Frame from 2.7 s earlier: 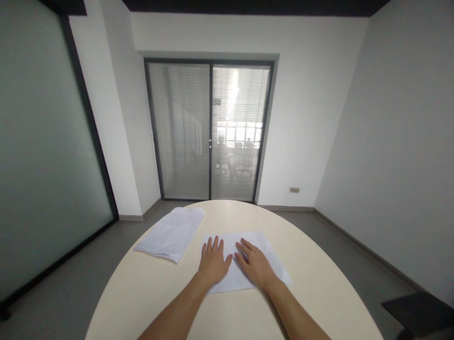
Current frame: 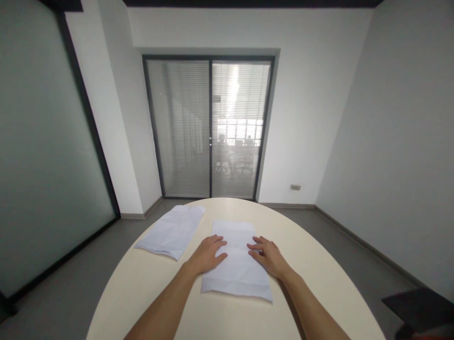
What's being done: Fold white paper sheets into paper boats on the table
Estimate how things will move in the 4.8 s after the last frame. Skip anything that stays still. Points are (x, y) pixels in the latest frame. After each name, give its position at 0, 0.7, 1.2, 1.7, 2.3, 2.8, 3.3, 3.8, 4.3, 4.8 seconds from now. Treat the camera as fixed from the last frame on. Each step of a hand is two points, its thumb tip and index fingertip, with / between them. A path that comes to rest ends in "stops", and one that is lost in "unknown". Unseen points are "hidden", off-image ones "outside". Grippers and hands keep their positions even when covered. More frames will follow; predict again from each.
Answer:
white paper sheet: (236, 257) (236, 256) (237, 253) (235, 252) (237, 246) (237, 239) (235, 240) (235, 253) stops
left hand: (225, 255)/(227, 243) (222, 249)/(225, 245) (215, 242)/(221, 240) (212, 236)/(217, 234) (214, 235)/(215, 231) (212, 234)/(216, 230) (208, 235)/(214, 231) (227, 257)/(229, 255) (230, 261)/(236, 245) (227, 256)/(230, 241)
right hand: (250, 251)/(248, 245) (251, 249)/(249, 249) (256, 243)/(253, 245) (258, 244)/(255, 244) (260, 238)/(259, 237) (263, 234)/(260, 232) (264, 248)/(256, 248) (246, 249)/(240, 244) (237, 253)/(239, 239) (239, 254)/(245, 238)

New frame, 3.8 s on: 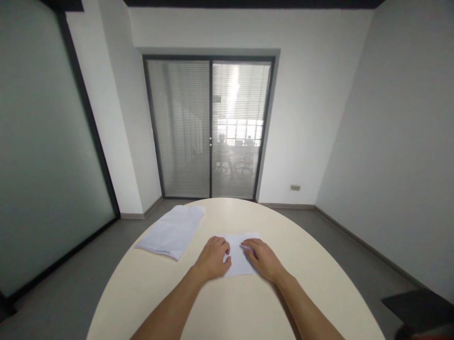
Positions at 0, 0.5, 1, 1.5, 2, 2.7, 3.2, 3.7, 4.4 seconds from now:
white paper sheet: (236, 254) (236, 257) (236, 255) (236, 252) (236, 254) (236, 254) (237, 254) (235, 250) (232, 242)
left hand: (228, 258)/(230, 255) (231, 262)/(237, 246) (228, 256)/(231, 242) (233, 256)/(231, 239) (232, 253)/(229, 238) (229, 253)/(226, 239) (233, 256)/(229, 241) (231, 254)/(230, 243) (234, 259)/(233, 245)
right hand: (246, 249)/(240, 245) (237, 254)/(239, 240) (239, 255)/(245, 239) (236, 257)/(239, 239) (238, 256)/(241, 239) (243, 253)/(249, 238) (243, 255)/(248, 239) (243, 256)/(239, 246) (247, 252)/(244, 246)

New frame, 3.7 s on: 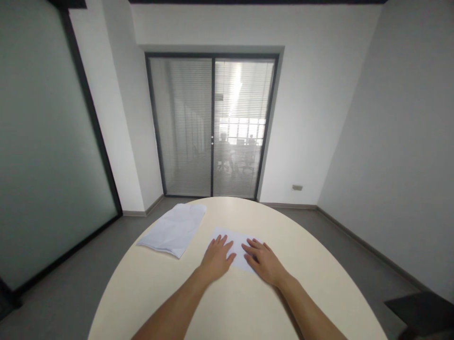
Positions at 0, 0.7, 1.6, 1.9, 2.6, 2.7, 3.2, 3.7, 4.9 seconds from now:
white paper sheet: (238, 249) (235, 242) (236, 240) (237, 240) (237, 240) (237, 240) (240, 241) stops
left hand: (234, 254)/(233, 242) (237, 259)/(235, 245) (238, 260)/(238, 249) (238, 259)/(239, 248) (239, 259)/(239, 248) (239, 257)/(239, 248) (239, 254)/(240, 245) (226, 234)/(222, 240) (237, 248)/(237, 241)
right hand: (246, 255)/(242, 246) (250, 252)/(246, 245) (244, 258)/(240, 251) (244, 258)/(240, 252) (246, 252)/(242, 253) (245, 254)/(241, 253) (252, 244)/(248, 245) (260, 245)/(259, 247) (263, 242)/(255, 242)

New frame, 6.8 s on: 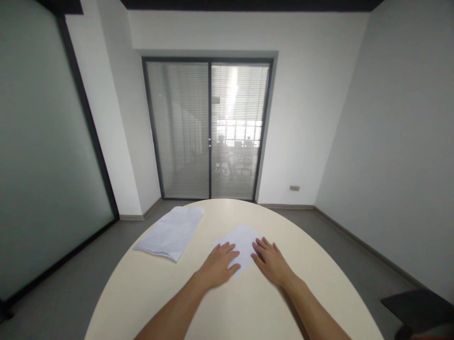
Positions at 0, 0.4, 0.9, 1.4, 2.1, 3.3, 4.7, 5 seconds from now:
left hand: (239, 267)/(240, 253) (241, 280)/(240, 254) (240, 275)/(241, 257) (235, 253)/(234, 258) (229, 253)/(230, 243) (232, 258)/(228, 242) unknown
right hand: (252, 255)/(251, 245) (248, 267)/(243, 251) (249, 263)/(247, 255) (248, 257)/(246, 261) (248, 263)/(248, 263) (246, 275)/(238, 262) (247, 269)/(241, 259) (247, 266)/(241, 258)

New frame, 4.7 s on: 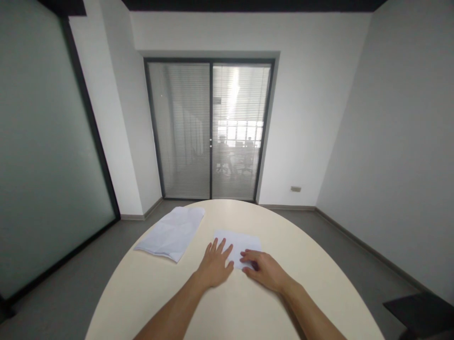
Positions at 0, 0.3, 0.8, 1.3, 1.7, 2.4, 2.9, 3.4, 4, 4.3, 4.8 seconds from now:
right hand: (246, 270)/(240, 260) (245, 267)/(240, 259) (245, 266)/(240, 257) (246, 269)/(242, 260) (246, 269)/(241, 259) (245, 267)/(240, 259) (246, 272)/(244, 250) (247, 264)/(242, 250) (247, 268)/(241, 259) (247, 263)/(242, 258) (250, 262)/(244, 252)

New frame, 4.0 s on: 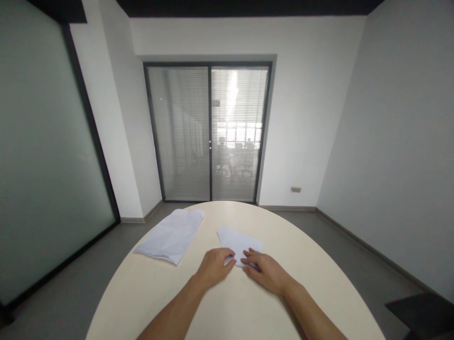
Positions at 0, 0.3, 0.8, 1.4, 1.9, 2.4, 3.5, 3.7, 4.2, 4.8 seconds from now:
left hand: (234, 260)/(235, 256) (234, 260)/(236, 260) (230, 255)/(231, 257) (227, 256)/(231, 256) (226, 258)/(235, 250) (227, 259)/(235, 256) (235, 266)/(240, 260) (237, 269)/(240, 261) (240, 271)/(243, 259) (238, 275)/(242, 259)
right hand: (245, 269)/(240, 261) (245, 265)/(241, 259) (249, 263)/(243, 254) (256, 252)/(253, 244) (258, 255)/(252, 242) (255, 255)/(249, 249) (245, 266)/(238, 258) (245, 262)/(239, 258) (245, 267)/(243, 251) (247, 260)/(248, 245)

